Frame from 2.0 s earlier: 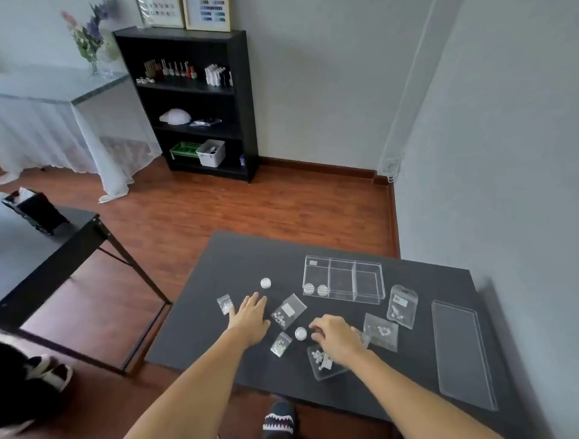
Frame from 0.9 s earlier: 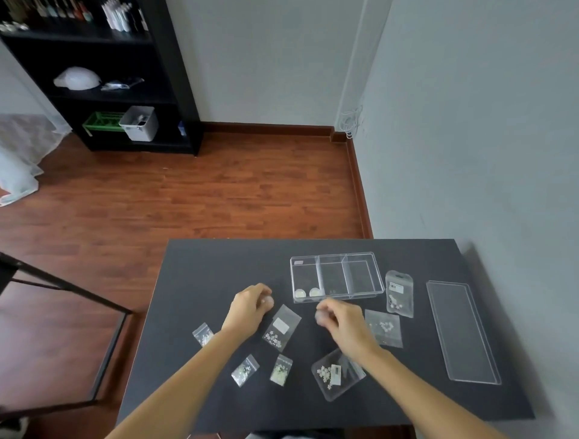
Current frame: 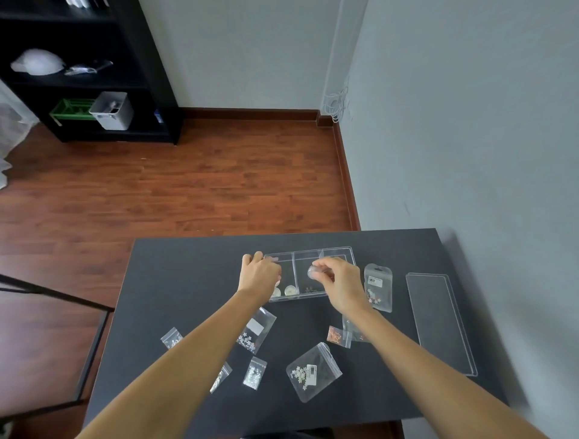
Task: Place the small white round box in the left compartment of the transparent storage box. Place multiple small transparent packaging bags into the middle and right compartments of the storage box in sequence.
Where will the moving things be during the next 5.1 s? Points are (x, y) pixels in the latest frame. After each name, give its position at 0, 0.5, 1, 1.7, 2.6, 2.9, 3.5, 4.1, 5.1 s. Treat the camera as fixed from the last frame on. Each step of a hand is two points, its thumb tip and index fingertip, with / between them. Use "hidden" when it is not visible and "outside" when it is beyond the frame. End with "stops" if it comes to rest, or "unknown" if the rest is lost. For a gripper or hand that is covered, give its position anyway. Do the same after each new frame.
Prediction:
small white round box: (262, 288) (275, 280) stops
small white round box: (314, 272) (303, 266) (285, 280) (293, 280) stops
small zip bag of pale green beads: (255, 373) (255, 373) (255, 373) (255, 373) (276, 336) (284, 322) (317, 283) (318, 285) hidden
small zip bag of orange beads: (339, 337) (339, 337) (339, 337) (339, 337) (334, 343) (332, 344) (374, 335) (375, 332) (317, 287)
left hand: (271, 272)/(277, 276) (283, 290)/(271, 248) (280, 301)/(269, 249) (274, 314)/(265, 269) (260, 376)/(262, 370) (293, 335)/(282, 321) (313, 273)/(316, 268) (317, 276)/(318, 277) (221, 383)/(211, 359)
right hand: (313, 271)/(314, 264) (303, 264)/(301, 259) (292, 277)/(289, 275) (326, 297)/(320, 293) (336, 344)/(335, 342) (332, 338)/(340, 344) (377, 334)/(379, 331) (381, 335)/(381, 332) (320, 273)/(315, 276)

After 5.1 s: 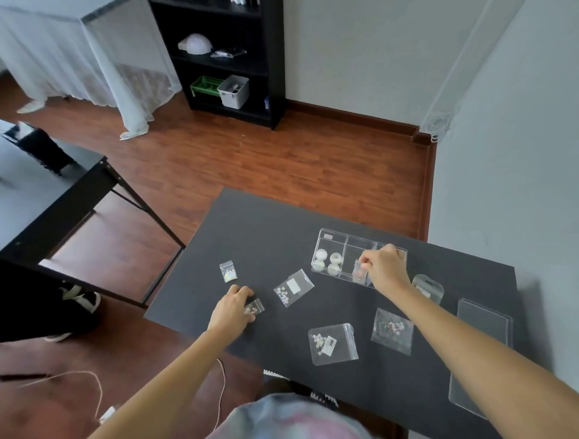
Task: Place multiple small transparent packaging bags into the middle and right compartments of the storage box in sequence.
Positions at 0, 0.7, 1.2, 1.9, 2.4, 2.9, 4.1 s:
small zip bag of orange beads: (360, 271) (377, 270) (368, 272) hidden hidden hidden hidden
small zip bag of silvery white beads: (254, 308) (273, 298) (331, 265) (367, 270) stops
square clear bag of pink charms: (393, 330) (393, 330) (393, 330) (393, 330) (397, 330) (411, 322) (385, 267)
left hand: (252, 317)/(251, 296) (269, 290)/(269, 291) (322, 258)/(322, 265) (356, 257)/(362, 261) (348, 264)/(356, 262) (349, 261)/(351, 247) (289, 282)/(293, 289)
right hand: (367, 262)/(362, 264) (391, 266)/(384, 254) (413, 308)/(415, 309) (385, 332)/(418, 331) (389, 336)/(400, 339) (407, 329)/(412, 335) (396, 266)/(401, 272)

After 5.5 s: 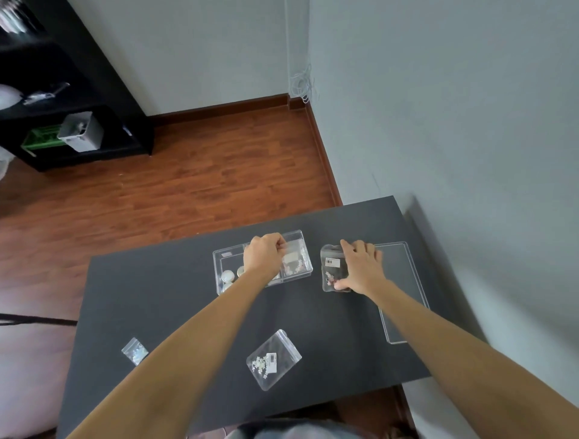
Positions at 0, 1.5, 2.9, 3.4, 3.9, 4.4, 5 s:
clear hang-tab pouch with label: (334, 268) (303, 245) (278, 259) hidden hidden hidden hidden
large zip bag of white charms: (273, 359) (278, 355) (267, 305) (281, 257) (288, 252) stops
left hand: (278, 249)/(284, 248) (286, 373)/(267, 324) (254, 305)/(261, 309) (274, 265)/(276, 266) (251, 283)/(224, 266) stops
right hand: (333, 287)/(344, 241) (322, 232)/(324, 238) (297, 246)/(295, 239) (287, 262)/(291, 256) (301, 247)/(300, 254) (300, 254)/(296, 238) (298, 256)/(295, 244)

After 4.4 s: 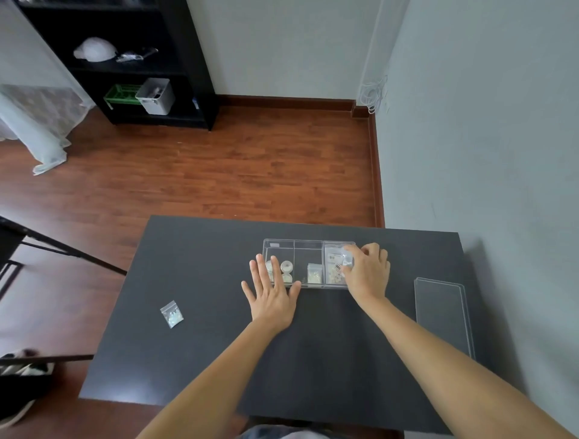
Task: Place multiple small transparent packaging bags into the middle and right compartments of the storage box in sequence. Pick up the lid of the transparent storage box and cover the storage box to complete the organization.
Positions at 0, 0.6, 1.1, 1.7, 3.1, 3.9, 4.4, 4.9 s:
small zip bag of pale blue beads: (172, 314) (172, 314) (172, 314) (173, 316) (314, 270) stops
transparent storage box lid: (444, 323) (444, 323) (444, 323) (444, 323) (444, 323) (444, 323) (444, 323) (450, 339)
left hand: (295, 280)/(270, 257) (295, 279)/(272, 256) (240, 295)/(225, 272) (173, 326)/(170, 309) (312, 258)/(310, 263) (340, 256)/(342, 248) (418, 297)/(422, 273) (419, 299)/(433, 285)
right hand: (348, 267)/(348, 249) (347, 268)/(345, 256) (326, 301)/(329, 273) (324, 306)/(329, 272) (341, 276)/(357, 259) (370, 292)/(391, 272) (414, 363)/(453, 352) (421, 382)/(452, 365)

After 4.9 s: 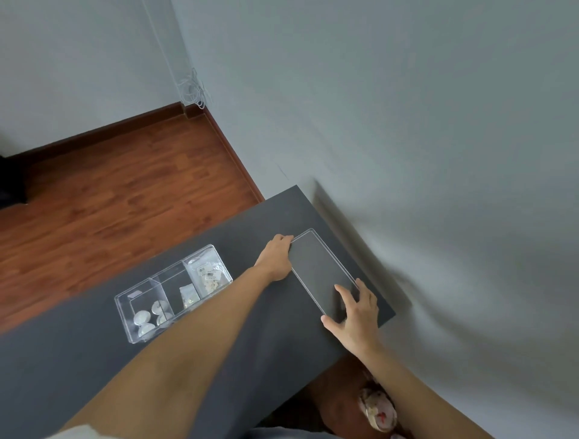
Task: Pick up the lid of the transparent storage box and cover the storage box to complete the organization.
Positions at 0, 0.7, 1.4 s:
transparent storage box lid: (324, 273) (247, 242) (166, 291)
left hand: (287, 258)/(294, 239) (189, 243)/(192, 239) (111, 306)/(121, 319)
right hand: (321, 321)/(336, 291) (294, 219)/(286, 234) (219, 258)/(224, 273)

